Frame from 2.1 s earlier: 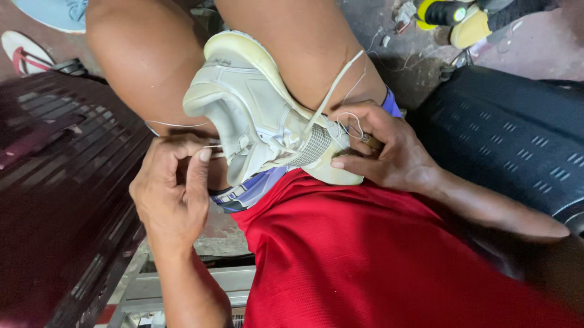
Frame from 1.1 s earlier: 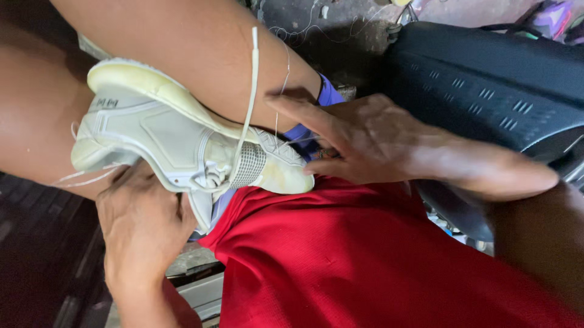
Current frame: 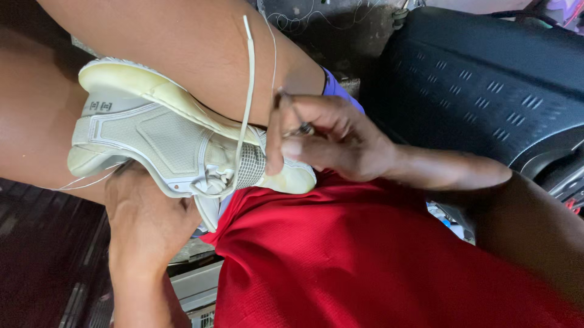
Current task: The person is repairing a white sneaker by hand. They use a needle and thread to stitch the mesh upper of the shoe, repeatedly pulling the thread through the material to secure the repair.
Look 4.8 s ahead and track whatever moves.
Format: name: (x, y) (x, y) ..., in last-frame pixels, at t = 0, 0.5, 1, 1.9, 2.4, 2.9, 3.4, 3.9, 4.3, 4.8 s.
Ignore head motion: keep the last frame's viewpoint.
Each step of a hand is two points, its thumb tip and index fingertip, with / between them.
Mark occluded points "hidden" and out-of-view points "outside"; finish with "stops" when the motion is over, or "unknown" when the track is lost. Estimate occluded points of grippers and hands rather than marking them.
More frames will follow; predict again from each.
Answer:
white sneaker: (184, 138) (191, 144) (187, 145) (188, 143) (186, 143) (188, 142) (187, 145) (189, 140) (176, 150) (198, 150)
wooden-handled stitching awl: (306, 128) (241, 136) (313, 47) (289, 153) hidden hidden hidden hidden hidden (283, 150)
white stitching thread: (274, 77) (265, 74) (291, 85) (275, 86) (275, 86) (275, 86) (275, 86) (275, 86) (275, 86) (268, 100)
left hand: (206, 179)/(190, 169) (212, 185)/(203, 176) (226, 212)/(212, 184) (225, 182)/(227, 172) (226, 180)/(234, 167) (233, 176)/(237, 184) (226, 180)/(227, 186) (229, 176)/(235, 177) (172, 224)/(167, 199) (135, 221)/(114, 210)
right hand: (287, 146)/(291, 157) (211, 147)/(234, 143) (328, 50)/(325, 51) (315, 157)/(284, 146) (307, 164)/(298, 146) (292, 155)/(294, 144) (299, 158)/(287, 148) (284, 160)/(279, 147) (278, 156)/(288, 148) (293, 155)/(291, 143)

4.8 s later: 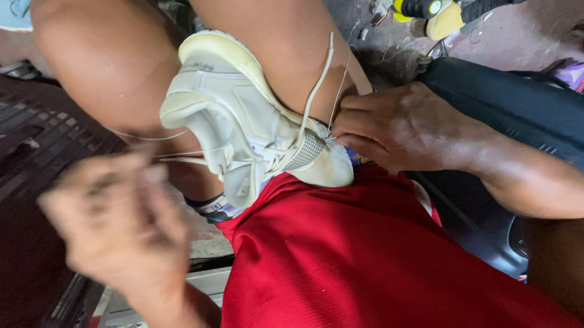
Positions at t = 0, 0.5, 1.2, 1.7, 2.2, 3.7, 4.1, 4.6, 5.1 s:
white sneaker: (257, 123) (252, 118) (241, 114) (238, 112) (230, 112) (230, 112) (231, 109) (244, 113) (258, 110)
wooden-handled stitching awl: (336, 138) (345, 136) (327, 138) hidden hidden hidden hidden (328, 131) (349, 136)
white stitching thread: (340, 87) (340, 86) (329, 84) (326, 82) (323, 82) (325, 75) (323, 81) (331, 81) (332, 87)
left hand: (196, 171)/(181, 157) (209, 172)/(206, 166) (254, 148)/(249, 133) (260, 151)/(256, 131) (256, 146)/(249, 133) (259, 139)/(260, 127) (256, 145)/(250, 138) (286, 149)/(273, 133) (325, 139)/(317, 125)
right hand: (344, 144)/(345, 133) (347, 146)/(340, 129) (339, 146)/(333, 136) (336, 150)/(329, 139) (333, 153)/(323, 144) (324, 146)/(328, 125) (324, 148)/(352, 120) (359, 139)/(353, 126) (346, 126)/(347, 153)

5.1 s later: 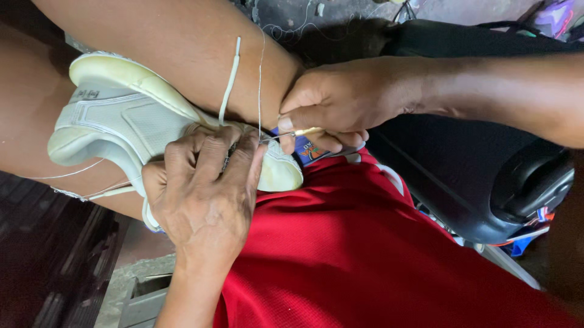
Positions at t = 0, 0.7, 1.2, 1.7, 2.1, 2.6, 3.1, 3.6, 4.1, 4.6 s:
white sneaker: (175, 132) (163, 127) (165, 135) (171, 128) (170, 128) (176, 136) (175, 133) (170, 129) (173, 129) (169, 133)
wooden-handled stitching awl: (294, 133) (280, 131) (329, 115) (312, 86) (264, 114) (277, 102) (278, 89) (302, 109) (297, 123) hidden
white stitching thread: (260, 87) (254, 87) (258, 92) (255, 93) (261, 63) (243, 116) (247, 110) (281, 116) (268, 159) (260, 69)
left hand: (261, 146)/(247, 133) (256, 144)/(241, 141) (262, 161)/(228, 132) (213, 147)/(199, 132) (196, 156)/(187, 139) (246, 145)/(229, 124) (248, 137)/(237, 129) (236, 150)/(226, 130) (281, 164)/(230, 89) (293, 169)/(182, 80)
right hand: (287, 124)/(297, 151) (296, 135)/(299, 129) (338, 122)/(346, 115) (304, 114)/(305, 107) (252, 139)/(256, 128) (253, 132)/(253, 126) (250, 120)/(250, 110) (293, 140)/(293, 131) (273, 162)/(275, 147) (361, 25)/(355, 19)

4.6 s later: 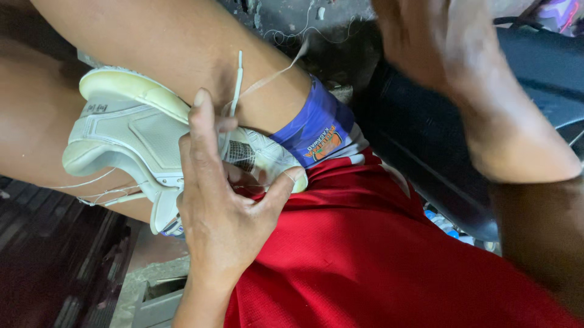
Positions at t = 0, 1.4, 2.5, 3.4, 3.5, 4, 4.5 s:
wooden-handled stitching awl: hidden (295, 143) (285, 141) (291, 117) (270, 130) (228, 119) (249, 130)
white stitching thread: (265, 82) (187, 96) (243, 103) (230, 101) (224, 95) (255, 99) (284, 101)
left hand: (294, 176)/(192, 94) (100, 205)/(88, 224) (174, 191)/(162, 202) (195, 183)/(185, 181) (197, 182)/(186, 181) (195, 188)/(184, 190) (226, 195)/(207, 186)
right hand: (362, 39)/(357, 33) (267, 175)/(253, 136) (290, 148)/(293, 137) (271, 136)/(285, 140) (255, 144)/(267, 155) (200, 126)/(228, 129) (308, 55)/(322, 61)

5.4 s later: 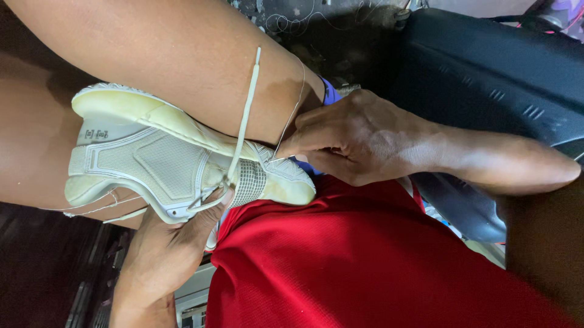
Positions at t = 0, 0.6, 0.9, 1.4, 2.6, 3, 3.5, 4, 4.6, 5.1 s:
white sneaker: (184, 162) (185, 164) (182, 166) (176, 162) (176, 162) (178, 166) (181, 165) (182, 161) (174, 152) (176, 158)
wooden-handled stitching awl: (287, 158) hidden hidden hidden (274, 154) (281, 159) (273, 163) (271, 164) hidden hidden
white stitching thread: (297, 105) (297, 105) (297, 105) (297, 105) (71, 220) (66, 230) (288, 99) (290, 97) (281, 96) (280, 89)
left hand: (224, 195)/(226, 183) (230, 201)/(235, 189) (230, 201)/(235, 187) (238, 201)/(236, 185) (123, 253)/(112, 248) (176, 214)/(163, 213) (144, 204)/(154, 198) (201, 185)/(192, 162) (204, 181)/(197, 158) (203, 188)/(199, 170)
right hand: (307, 156)/(279, 154) (294, 166)/(298, 155) (297, 166)/(285, 158) (290, 163)/(272, 148) (278, 167)/(278, 151) (285, 174)/(280, 157) (282, 169)/(281, 157) (285, 176)/(282, 159) (283, 170)/(273, 156) (282, 164)/(270, 147)

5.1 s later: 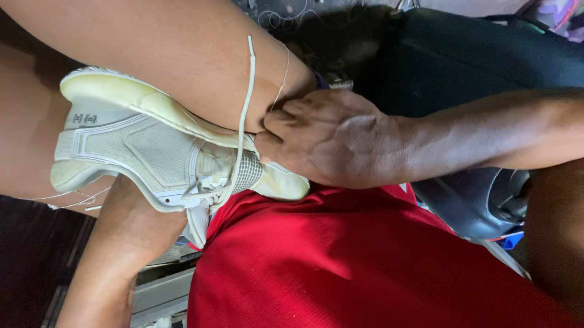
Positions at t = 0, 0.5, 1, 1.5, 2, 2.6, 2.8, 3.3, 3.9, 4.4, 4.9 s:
white sneaker: (175, 149) (175, 148) (172, 149) (183, 135) (176, 140) (168, 138) (170, 138) (179, 140) (184, 138) (192, 145) (196, 142)
wooden-handled stitching awl: hidden hidden hidden (304, 141) (277, 142) (301, 120) (312, 110) (336, 88) (286, 124) (294, 114) (295, 107)
white stitching thread: (283, 82) (278, 89) (277, 94) (283, 101) (277, 101) (273, 104) (275, 105) (270, 112) (261, 107) (266, 113) (266, 109)
left hand: (201, 179)/(198, 162) (207, 180)/(201, 159) (177, 222)/(174, 205) (274, 158)/(263, 121) (268, 157)/(249, 118) (261, 155)/(251, 114) (264, 157)/(252, 116) (268, 162)/(238, 111) (248, 158)/(240, 140) (266, 151)/(255, 139) (264, 152)/(257, 141)
right hand: (282, 156)/(271, 138) (270, 164)/(296, 127) (304, 147)/(295, 136) (291, 131)/(288, 149) (310, 153)/(299, 140) (320, 138)/(305, 129) (343, 131)/(330, 118) (334, 111)/(324, 93) (274, 140)/(273, 126) (279, 134)/(286, 128) (280, 128)/(290, 122)

